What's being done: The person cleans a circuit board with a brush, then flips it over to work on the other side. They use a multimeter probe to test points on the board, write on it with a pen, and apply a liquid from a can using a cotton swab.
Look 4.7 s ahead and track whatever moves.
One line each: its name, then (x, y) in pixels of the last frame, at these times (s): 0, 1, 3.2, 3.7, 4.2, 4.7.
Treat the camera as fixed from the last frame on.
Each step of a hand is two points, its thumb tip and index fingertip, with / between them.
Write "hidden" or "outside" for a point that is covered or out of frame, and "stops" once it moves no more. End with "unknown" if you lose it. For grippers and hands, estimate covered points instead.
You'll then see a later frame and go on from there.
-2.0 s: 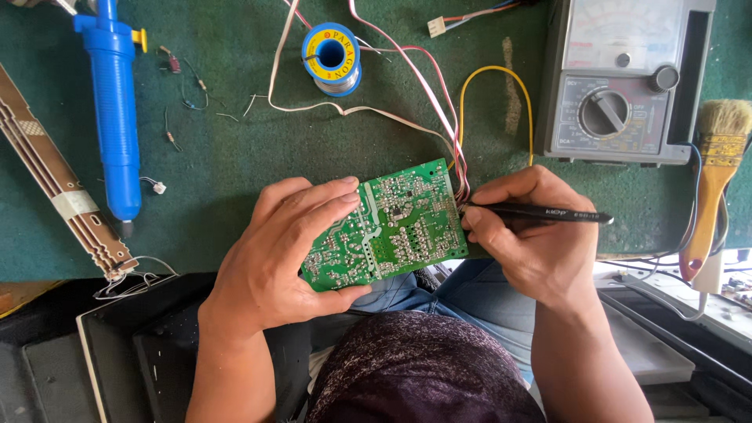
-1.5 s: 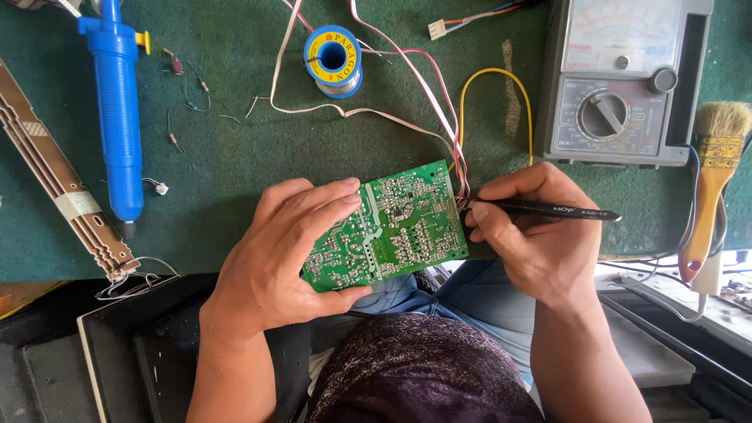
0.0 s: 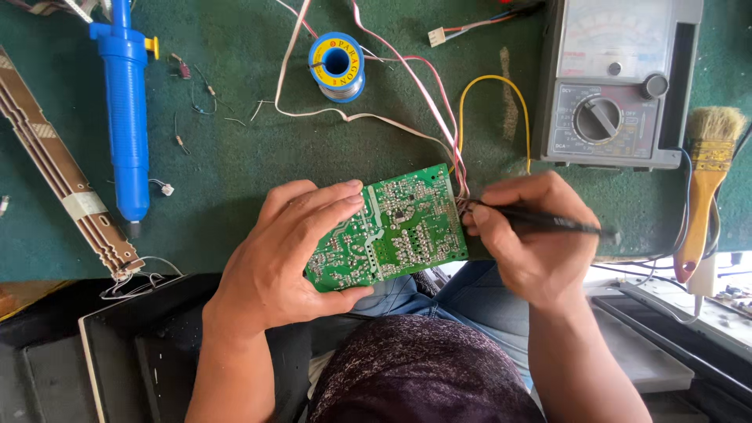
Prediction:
green circuit board: (384, 230) (371, 234) (360, 214) stops
black tweezers: (541, 219) (493, 270) hidden hidden hidden hidden
left hand: (378, 285)/(358, 201) (371, 286)/(350, 201) (184, 144)/(34, 21) outside unknown
right hand: (475, 207)/(489, 202) (465, 218)/(472, 226) unknown

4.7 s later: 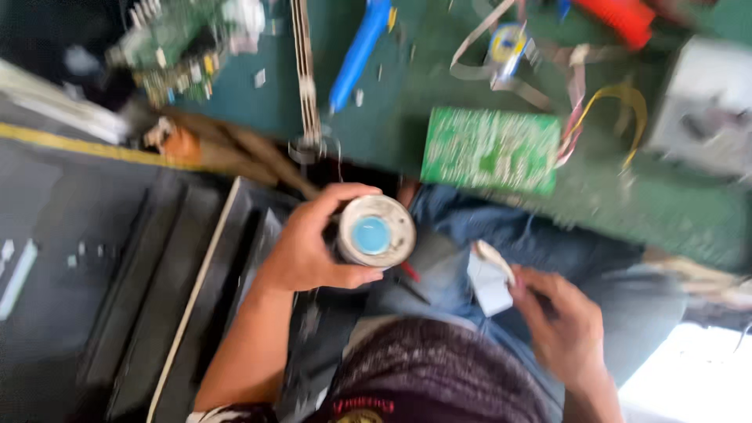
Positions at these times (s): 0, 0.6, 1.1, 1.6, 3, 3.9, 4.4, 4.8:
white lacquer thinner can: (374, 233) (385, 258) (388, 255) (396, 253) outside outside stops
white and red toothbrush: (513, 280) (475, 277) (467, 276) (472, 275) (535, 278) (611, 157) (605, 167) (608, 154)
left hand: (379, 269)/(374, 191) (393, 299)/(402, 223) (398, 297)/(406, 221) (404, 296)/(414, 221) outside (470, 192)/(484, 111) stops
right hand: (518, 291)/(518, 277) (476, 286)/(476, 277) (471, 284)/(470, 275) (475, 284)/(472, 276) (538, 290)/(538, 278) (627, 178)/(615, 172) (620, 176)/(622, 176) (615, 175)/(620, 177)

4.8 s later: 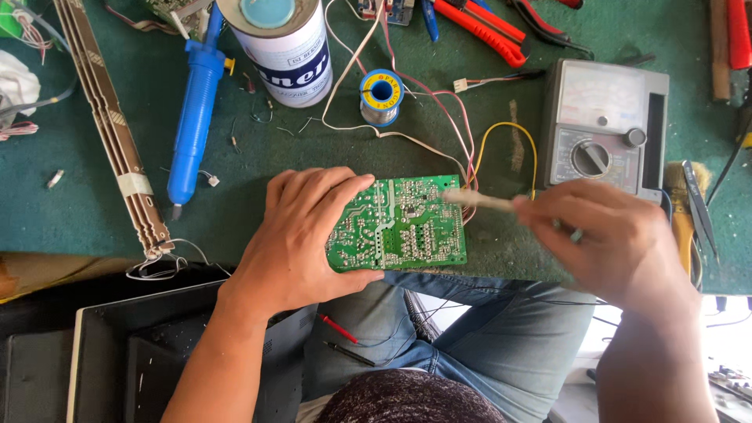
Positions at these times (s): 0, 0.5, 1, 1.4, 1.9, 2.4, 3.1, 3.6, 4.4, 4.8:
white and red toothbrush: (510, 207) (514, 231) (503, 247) (513, 242) (486, 262) (451, 271) (440, 246) (450, 247) (449, 255) (475, 250)
left hand: (378, 276)/(371, 182) (377, 277)/(370, 182) (380, 276)/(370, 182) (380, 275)/(369, 183) (380, 274)/(370, 190) (381, 274)/(366, 192) (381, 275)/(358, 199) stops
right hand: (522, 230)/(527, 231) (534, 234)/(537, 236) (535, 246)/(525, 248) (528, 245)/(531, 246) (517, 261)/(513, 266) (490, 267)/(483, 266) (466, 240)/(469, 247) (478, 240)/(482, 249) (467, 262)/(466, 262) (501, 253)/(500, 259)

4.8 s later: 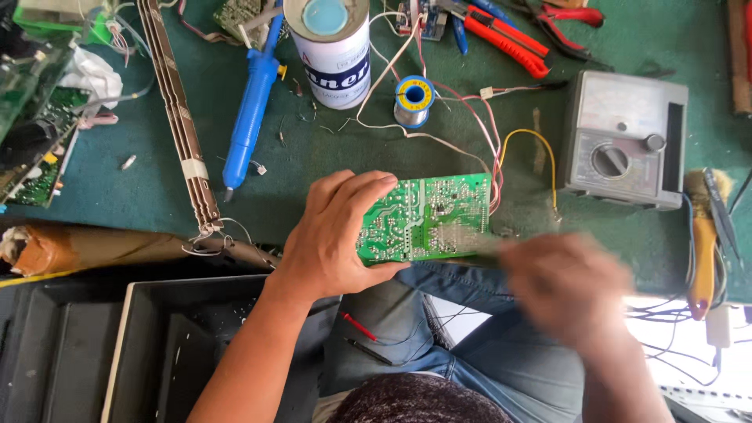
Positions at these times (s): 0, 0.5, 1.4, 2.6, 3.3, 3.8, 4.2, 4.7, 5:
white and red toothbrush: (496, 244) hidden hidden hidden hidden hidden hidden (722, 148) (722, 148)
red multimeter probe: (358, 327) (358, 327) (359, 324) (564, 204) (547, 241) (547, 240) (548, 251) (540, 256) (553, 235)
right hand: (522, 248)/(520, 253) outside (366, 353)/(363, 340) (577, 207)/(555, 191) (523, 223)/(521, 228) (520, 225)/(521, 233) (521, 231)/(520, 239) (516, 237)/(513, 242) (530, 226)/(532, 222)

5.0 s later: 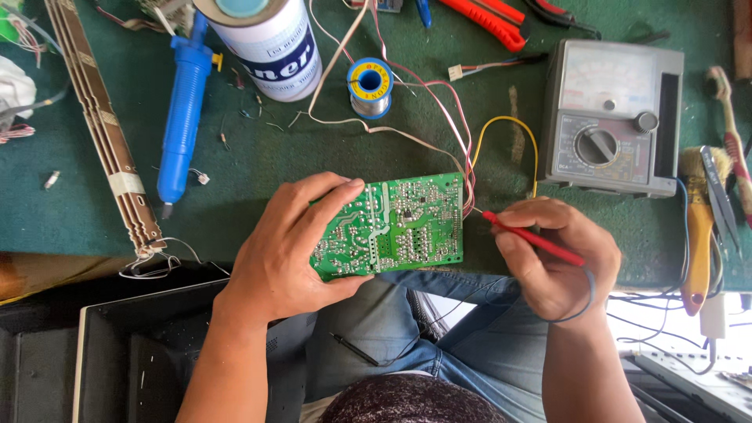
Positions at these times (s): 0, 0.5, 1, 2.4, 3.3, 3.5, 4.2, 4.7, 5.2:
green circuit board: (385, 226) (383, 227) (383, 228) (385, 226) (387, 225) (383, 222) (404, 212) stops
red multimeter probe: (532, 239) (523, 242) (512, 223) (499, 231) (526, 226) (568, 215) (521, 309) (517, 311) (521, 322)
left hand: (367, 270)/(358, 186) (365, 271)/(356, 188) (367, 270)/(356, 187) (367, 270)/(357, 187) (369, 269)/(356, 186) (369, 271)/(342, 178) (381, 258)/(368, 186) (385, 259)/(371, 195) (392, 267)/(367, 192)
right hand: (506, 230)/(509, 225) (500, 230)/(499, 228) (486, 207)/(483, 206) (469, 217)/(464, 222) (500, 210)/(498, 210) (545, 205)/(562, 203) (495, 285)/(497, 289) (486, 290)/(493, 287) (502, 314)/(493, 300)

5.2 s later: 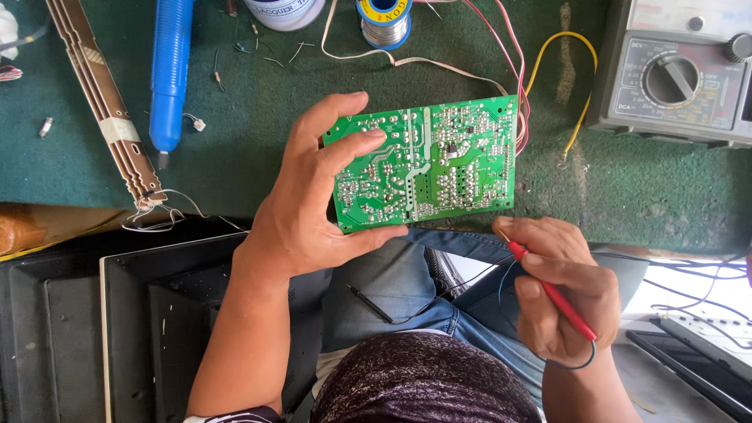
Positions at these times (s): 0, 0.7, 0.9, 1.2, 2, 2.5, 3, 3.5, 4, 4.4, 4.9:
green circuit board: (423, 163) (426, 164) (427, 165) (424, 171) (419, 176) stops
red multimeter probe: (552, 290) (531, 264) (542, 265) (564, 275) (560, 273) (451, 262) (424, 231) (424, 229) (438, 270) (435, 252) (440, 245)
left hand: (406, 226)/(376, 138) (408, 226)/(381, 140) (408, 228)/(379, 138) (403, 230)/(370, 142) (396, 232)/(356, 147) (400, 232)/(366, 153) stops
right hand: (530, 281)/(520, 265) (502, 239)/(505, 235) (510, 239)/(516, 236) (535, 250)/(545, 242) (533, 249)/(546, 245) (431, 245)/(430, 234) (403, 211)/(398, 211) (406, 205)/(399, 209) (415, 254)/(420, 245) (414, 231)/(416, 226) (419, 223)/(419, 220)

